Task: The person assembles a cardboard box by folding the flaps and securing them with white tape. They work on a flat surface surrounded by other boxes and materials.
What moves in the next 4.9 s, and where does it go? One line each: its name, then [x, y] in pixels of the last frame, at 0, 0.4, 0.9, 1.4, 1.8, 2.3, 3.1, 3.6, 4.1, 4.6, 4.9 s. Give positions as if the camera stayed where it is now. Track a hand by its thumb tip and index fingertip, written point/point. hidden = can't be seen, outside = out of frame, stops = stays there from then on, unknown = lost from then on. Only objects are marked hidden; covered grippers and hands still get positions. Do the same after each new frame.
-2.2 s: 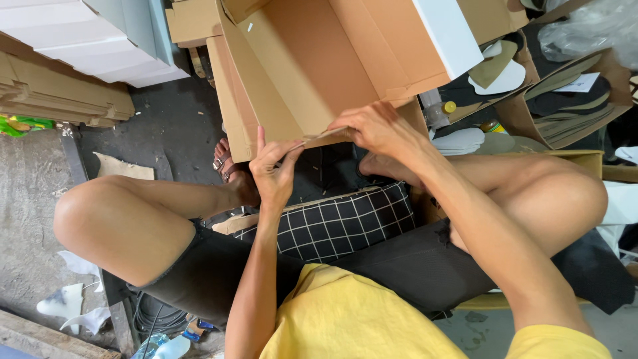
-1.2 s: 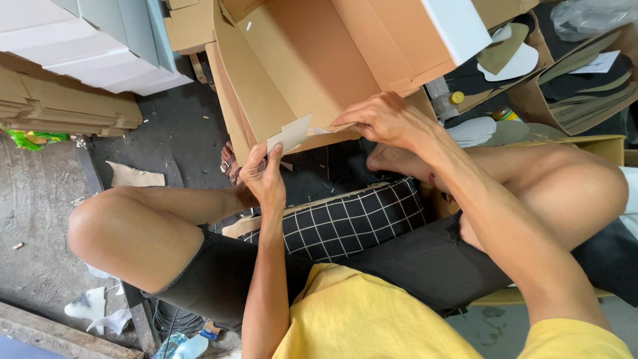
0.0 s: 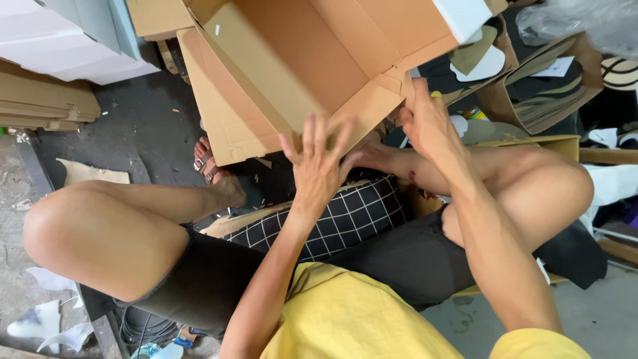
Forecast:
brown cardboard shoebox with white lid: [309, 62] [310, 63] [324, 62] [333, 67] [321, 68] [318, 69] [320, 61] [304, 62] [297, 55] stops
left hand: [357, 149]/[350, 119] [322, 153]/[330, 149] [323, 162]/[334, 159] [332, 163]/[344, 158] [342, 163]/[337, 145] [334, 138]/[343, 125] [335, 129]/[348, 115] [336, 126]/[351, 123] [324, 116]/[333, 117] [325, 119]/[327, 130] [325, 122]/[326, 131]
right hand: [404, 111]/[415, 84] [429, 90]/[414, 85] [430, 88]/[420, 86] [408, 97]/[409, 91] [373, 133]/[366, 104] [383, 114]/[373, 111] [401, 96]/[414, 91] [376, 95]/[387, 99] [374, 101]/[390, 103] [359, 120]/[347, 114] [343, 134]/[334, 125]

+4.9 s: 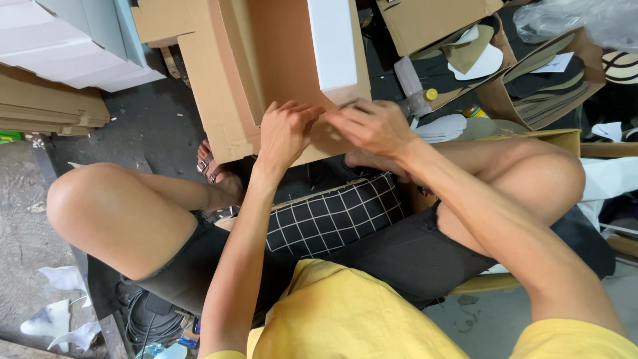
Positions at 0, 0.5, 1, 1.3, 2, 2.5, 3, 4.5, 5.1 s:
brown cardboard shoebox with white lid: [287, 54] [307, 55] [314, 53] [317, 56] [316, 63] [311, 67] [309, 72] [293, 56] [293, 56]
left hand: [317, 116]/[318, 125] [274, 120]/[281, 110] [293, 110]/[302, 113] [295, 110]/[299, 117] [297, 111]/[306, 116] [298, 114]/[304, 124] [297, 120]/[302, 129] [369, 101]/[358, 101] [368, 98]/[355, 105]
right hand: [334, 127]/[325, 118] [327, 101]/[326, 97] [335, 94]/[333, 91] [336, 95]/[333, 95] [329, 103]/[324, 99] [340, 106]/[324, 102] [348, 129]/[326, 107] [374, 102]/[375, 96] [374, 103]/[373, 92]

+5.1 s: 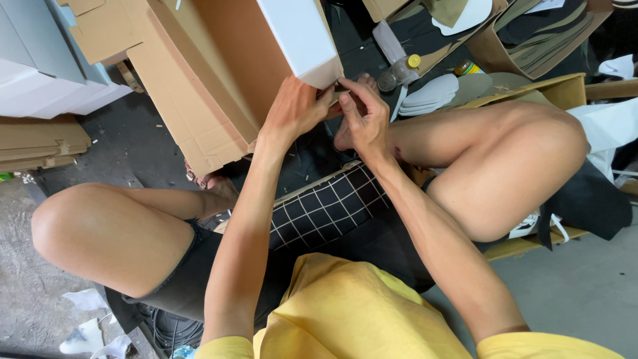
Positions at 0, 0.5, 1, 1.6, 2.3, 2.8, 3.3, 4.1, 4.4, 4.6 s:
brown cardboard shoebox with white lid: [244, 55] [244, 55] [256, 59] [241, 99] [240, 93] [231, 93] [204, 105] [195, 108] [193, 112] [190, 109]
left hand: [336, 85]/[324, 95] [329, 91]/[315, 100] [326, 96]/[310, 102] [316, 73]/[317, 75] [311, 45]/[312, 44] [316, 73]/[316, 90] [307, 149]/[303, 146] [293, 157]/[291, 155] [289, 160]/[290, 159] [286, 159]/[286, 157]
right hand: [341, 93]/[339, 79] [330, 97]/[333, 82] [332, 89]/[330, 81] [341, 79]/[345, 68] [335, 58]/[335, 70] [322, 53]/[317, 54] [308, 139]/[312, 108] [288, 158]/[295, 143] [290, 170]/[297, 155] [291, 160]/[303, 156]

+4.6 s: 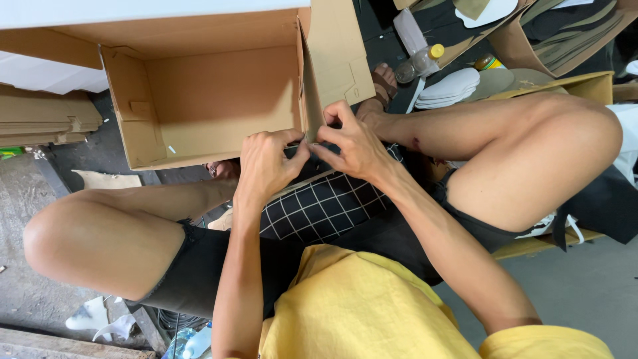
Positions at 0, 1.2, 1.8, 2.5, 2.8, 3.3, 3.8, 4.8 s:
brown cardboard shoebox with white lid: [211, 88] [212, 91] [208, 91] [207, 95] [203, 99] [200, 101] [198, 118] [196, 105]
left hand: [306, 145]/[305, 143] [303, 138]/[300, 139] [301, 142]/[295, 141] [310, 142]/[308, 133] [309, 138]/[309, 127] [304, 141]/[303, 129] [299, 129]/[307, 120] [295, 136]/[300, 124]
right hand: [310, 146]/[323, 143] [322, 130]/[329, 136] [318, 134]/[326, 137] [312, 135]/[322, 114] [309, 130]/[315, 119] [312, 148]/[305, 114] [306, 132]/[317, 121] [307, 121]/[303, 120]

